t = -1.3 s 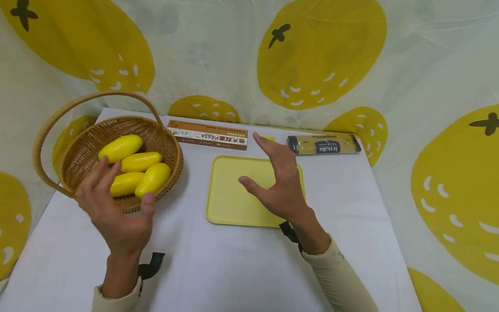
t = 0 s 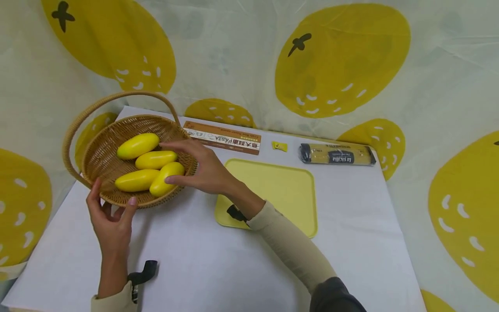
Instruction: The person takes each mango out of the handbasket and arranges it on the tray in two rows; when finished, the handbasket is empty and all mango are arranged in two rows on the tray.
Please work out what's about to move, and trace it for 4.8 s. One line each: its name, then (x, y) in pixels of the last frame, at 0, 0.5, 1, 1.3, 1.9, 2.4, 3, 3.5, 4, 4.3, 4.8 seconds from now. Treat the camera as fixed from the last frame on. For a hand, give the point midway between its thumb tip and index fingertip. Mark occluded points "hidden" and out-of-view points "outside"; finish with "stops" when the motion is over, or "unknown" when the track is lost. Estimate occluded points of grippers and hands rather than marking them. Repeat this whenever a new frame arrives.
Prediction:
yellow mango: (167, 179) (167, 179) (168, 181) (169, 181) (166, 184) (164, 181) (168, 167) (198, 157) (228, 155) (239, 160) (244, 163)
right hand: (167, 163) (164, 171) (164, 178) (165, 179) (169, 183) (165, 180) (171, 165) (204, 154) (235, 153) (244, 158) (247, 162)

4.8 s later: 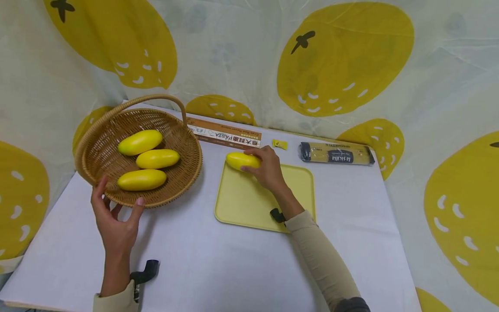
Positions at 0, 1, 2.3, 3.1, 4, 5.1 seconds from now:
yellow mango: (142, 179) (142, 179) (142, 179) (139, 181) (139, 182) (162, 163)
right hand: (247, 160) (246, 162) (166, 159) (131, 178) (134, 182) (159, 163)

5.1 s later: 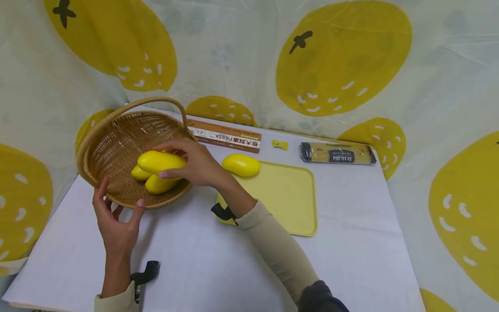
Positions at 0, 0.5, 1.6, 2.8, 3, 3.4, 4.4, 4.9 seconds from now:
yellow mango: (161, 162) (196, 159) (268, 164) (284, 168) (283, 170) (284, 176) stops
right hand: (159, 163) (193, 159) (269, 163) (286, 168) (285, 169) (276, 159) (176, 163) (154, 169)

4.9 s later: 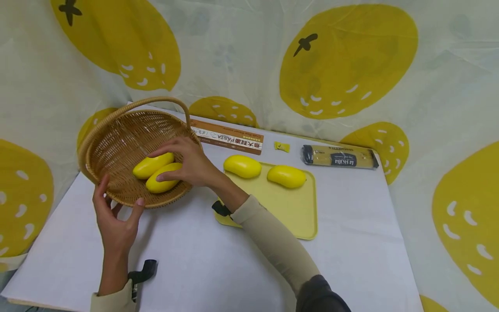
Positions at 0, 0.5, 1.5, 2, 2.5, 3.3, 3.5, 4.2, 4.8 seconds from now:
yellow mango: (165, 178) (163, 178) (162, 179) (153, 179) (153, 170) (177, 166) (189, 166) (229, 176) (240, 192)
right hand: (156, 167) (151, 171) (163, 179) (153, 178) (156, 169) (184, 165) (196, 166) (237, 177) (247, 191)

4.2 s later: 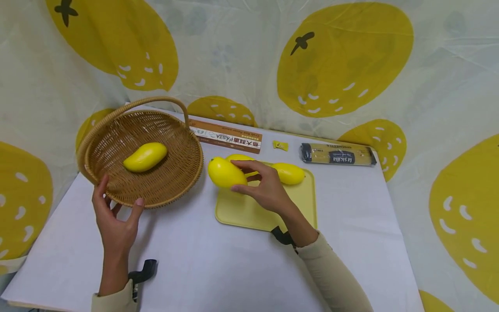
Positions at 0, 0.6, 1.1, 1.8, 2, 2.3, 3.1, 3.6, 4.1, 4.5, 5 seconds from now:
yellow mango: (228, 174) (239, 190) (236, 192) stops
yellow mango with green tip: (145, 157) (145, 157) (145, 157) (145, 157) (145, 157) (145, 157) (142, 158) (140, 159) (143, 168) (143, 177) (142, 171)
right hand: (235, 175) (246, 189) (241, 191) (221, 172) (200, 168) (171, 163) (142, 154) (140, 155) (146, 168) (148, 176) (147, 171)

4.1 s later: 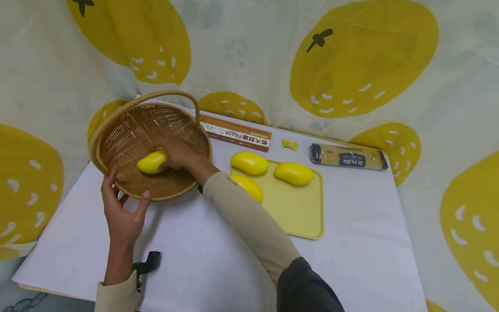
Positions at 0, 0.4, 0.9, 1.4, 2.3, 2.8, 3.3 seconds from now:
yellow mango with green tip: (154, 161) (155, 170) (155, 164) (163, 163) (218, 169) (254, 179) (287, 187)
right hand: (156, 161) (157, 169) (157, 164) (167, 163) (222, 172) (259, 182) (292, 189)

